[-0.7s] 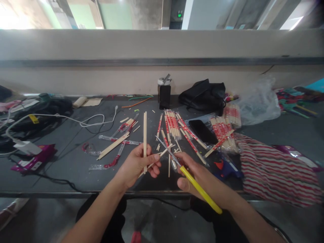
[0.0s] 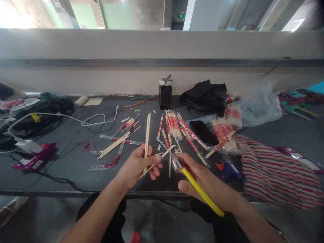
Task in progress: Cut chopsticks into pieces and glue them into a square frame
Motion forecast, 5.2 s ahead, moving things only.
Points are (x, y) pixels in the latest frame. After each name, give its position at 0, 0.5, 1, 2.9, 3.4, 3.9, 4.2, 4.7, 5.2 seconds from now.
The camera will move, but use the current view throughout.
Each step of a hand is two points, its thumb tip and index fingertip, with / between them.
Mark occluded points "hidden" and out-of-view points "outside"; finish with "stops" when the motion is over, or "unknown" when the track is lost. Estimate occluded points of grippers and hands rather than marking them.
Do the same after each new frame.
scissors with yellow and red handles: (185, 171) (186, 174) (181, 173) (181, 150) (180, 157) (176, 163) (174, 164) (187, 156) (178, 166)
bunch of bare wooden chopsticks: (147, 144) (151, 145) (149, 145) (134, 135) (151, 144) (150, 147) (149, 146) (149, 150) (149, 147)
single wooden chopstick: (154, 164) (157, 165) (157, 162) (141, 150) (142, 142) stops
left hand: (164, 157)/(150, 155) (165, 159)/(152, 157) (163, 157)/(151, 156) (142, 139)/(137, 145) (157, 139)/(158, 143) (152, 137)/(155, 142) (148, 136)/(155, 138) (152, 139)/(158, 138) (150, 140)/(151, 140)
right hand: (175, 184)/(173, 159) (174, 171)/(173, 165) (178, 169)/(171, 164) (169, 147)/(170, 143) (166, 157)/(165, 150) (160, 166)/(160, 153) (159, 169)/(159, 155) (174, 156)/(173, 147) (162, 170)/(165, 154)

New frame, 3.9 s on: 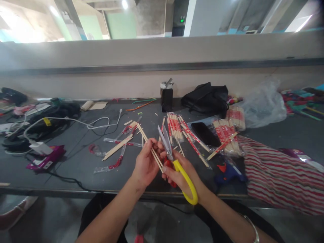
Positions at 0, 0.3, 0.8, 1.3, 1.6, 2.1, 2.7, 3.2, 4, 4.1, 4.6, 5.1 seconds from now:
scissors with yellow and red handles: (176, 164) (175, 165) (187, 158) (178, 167) (192, 154) (203, 148) (191, 159) (191, 161) (193, 159) (193, 159) (193, 161) (191, 163)
bunch of bare wooden chopsticks: (151, 148) (150, 147) (150, 152) (150, 149) (164, 143) (166, 156) (155, 156) (149, 161) (149, 170) stops
left hand: (153, 139)/(156, 144) (149, 138)/(156, 140) (153, 141)/(158, 140) (151, 141)/(152, 142) (157, 146)/(156, 156) (168, 157)/(165, 165) (164, 151)/(159, 156) (164, 154)/(154, 156) (164, 156)/(169, 160) stops
right hand: (161, 167)/(161, 155) (160, 170)/(160, 157) (174, 157)/(173, 149) (162, 171)/(166, 156) (178, 157)/(179, 146) (191, 148)/(187, 141) (180, 163)/(176, 150) (179, 166)/(177, 154) (186, 161)/(178, 153) (186, 161)/(178, 153) (182, 165)/(178, 155) (180, 168)/(177, 158)

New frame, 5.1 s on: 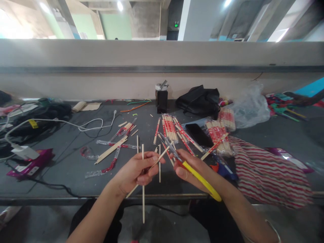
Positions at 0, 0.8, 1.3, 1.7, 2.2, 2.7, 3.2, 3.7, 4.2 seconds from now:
bunch of bare wooden chopsticks: (144, 173) (144, 174) (144, 174) (143, 174) (141, 172) (141, 171) (141, 170) (135, 169) (155, 174)
left hand: (159, 158)/(163, 162) (159, 159)/(163, 164) (159, 159)/(163, 163) (160, 160)/(163, 165) (158, 158)/(161, 162) (161, 159)/(164, 159) (161, 159)/(165, 160) (152, 153)/(156, 155) (170, 178)/(169, 166)
right hand: (175, 169)/(172, 159) (175, 171)/(171, 159) (175, 171)/(172, 159) (173, 166)/(170, 159) (171, 165)/(168, 161) (171, 165)/(165, 156) (171, 163)/(166, 159) (170, 160)/(167, 155) (170, 162)/(169, 151)

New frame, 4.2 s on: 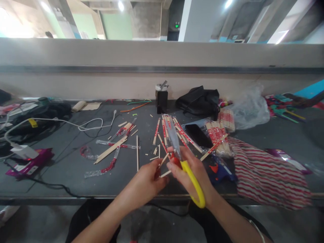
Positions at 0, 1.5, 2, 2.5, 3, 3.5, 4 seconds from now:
scissors with yellow and red handles: (183, 164) (185, 169) (186, 169) (185, 169) (183, 171) (179, 165) (180, 161)
bunch of bare wooden chopsticks: (154, 175) (146, 168) (145, 168) (145, 167) (144, 168) (130, 154) (125, 153)
left hand: (169, 179)/(169, 167) (161, 158)/(156, 162) (161, 159)/(156, 161) (161, 160)/(155, 163) (161, 161)/(155, 164) (143, 144)/(144, 149) (137, 148)/(132, 152)
right hand: (170, 163)/(169, 152) (173, 172)/(168, 159) (173, 170)/(168, 158) (172, 172)/(168, 158) (172, 167)/(170, 166) (168, 164)/(168, 161) (170, 159)/(169, 155)

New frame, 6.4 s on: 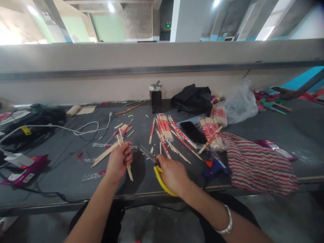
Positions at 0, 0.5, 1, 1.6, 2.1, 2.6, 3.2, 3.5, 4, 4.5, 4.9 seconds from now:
scissors with yellow and red handles: (158, 169) (192, 150) (173, 157) (164, 169) (186, 149) (187, 152) (196, 152) stops
bunch of bare wooden chopsticks: (125, 155) (134, 159) (140, 165) (135, 148) (149, 149) (153, 151) (155, 154) (130, 142) (146, 155) (150, 159) (149, 157)
single wooden chopstick: (161, 151) (191, 139) hidden hidden hidden hidden hidden hidden hidden hidden hidden
pair of wooden chopsticks: (164, 146) (164, 146) (164, 147) (142, 146) (150, 146) (159, 143) (175, 145) (183, 143) (162, 162) (157, 162) (155, 151)
clear and red chopstick wrapper: (164, 146) (164, 146) (164, 147) (144, 149) (151, 157) (155, 160) (150, 175) (138, 165) (122, 152) stops
left hand: (132, 144)/(131, 145) (140, 146)/(142, 148) (145, 149)/(151, 148) (142, 139)/(146, 139) (154, 150)/(157, 157) (159, 155)/(159, 165) (163, 163)/(161, 172) (137, 147)/(133, 153) (154, 150)/(161, 157) (157, 154)/(167, 160) (157, 155)/(161, 161)
right hand: (162, 169)/(157, 163) (190, 147)/(191, 142) (175, 157)/(172, 152) (157, 169)/(152, 157) (183, 147)/(184, 141) (187, 151)/(185, 142) (187, 130)/(184, 133) (201, 127)/(199, 130) (174, 135)/(171, 141) (167, 134)/(166, 140) (169, 137)/(168, 138)

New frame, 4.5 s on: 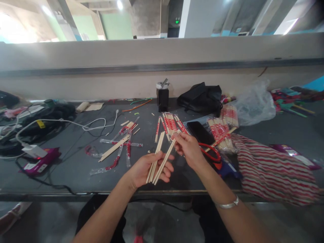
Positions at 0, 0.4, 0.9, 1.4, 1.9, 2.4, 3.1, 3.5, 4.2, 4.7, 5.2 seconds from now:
scissors with yellow and red handles: (204, 152) (204, 152) (195, 151) (195, 151) (206, 142) (194, 152) (193, 153) (192, 154) (194, 156) (191, 159) (187, 157)
bunch of bare wooden chopsticks: (155, 157) (155, 155) (151, 151) (150, 151) (149, 150) (146, 148) (146, 146) (149, 148) (155, 155) (151, 153) (142, 144)
pair of wooden chopsticks: (165, 161) (163, 149) (160, 145) (160, 145) (161, 144) (160, 144) (160, 144) (164, 144) (170, 150) (170, 150) (157, 140)
left hand: (163, 153)/(174, 159) (163, 153)/(167, 160) (159, 150)/(164, 154) (160, 150)/(165, 152) (161, 150)/(164, 150) (161, 151)/(158, 150) (161, 152)/(158, 152) (162, 154)/(159, 154) (159, 157)/(161, 160) (156, 156)/(157, 159) (152, 148)/(152, 153)
right hand: (174, 133)/(172, 139) (175, 136)/(174, 137) (188, 156)/(187, 145) (194, 154)/(194, 143) (197, 141)/(192, 135) (186, 151)/(180, 147) (184, 154)/(180, 152) (183, 155)/(179, 150) (183, 155)/(180, 152) (179, 154)/(176, 150) (178, 152)/(176, 151)

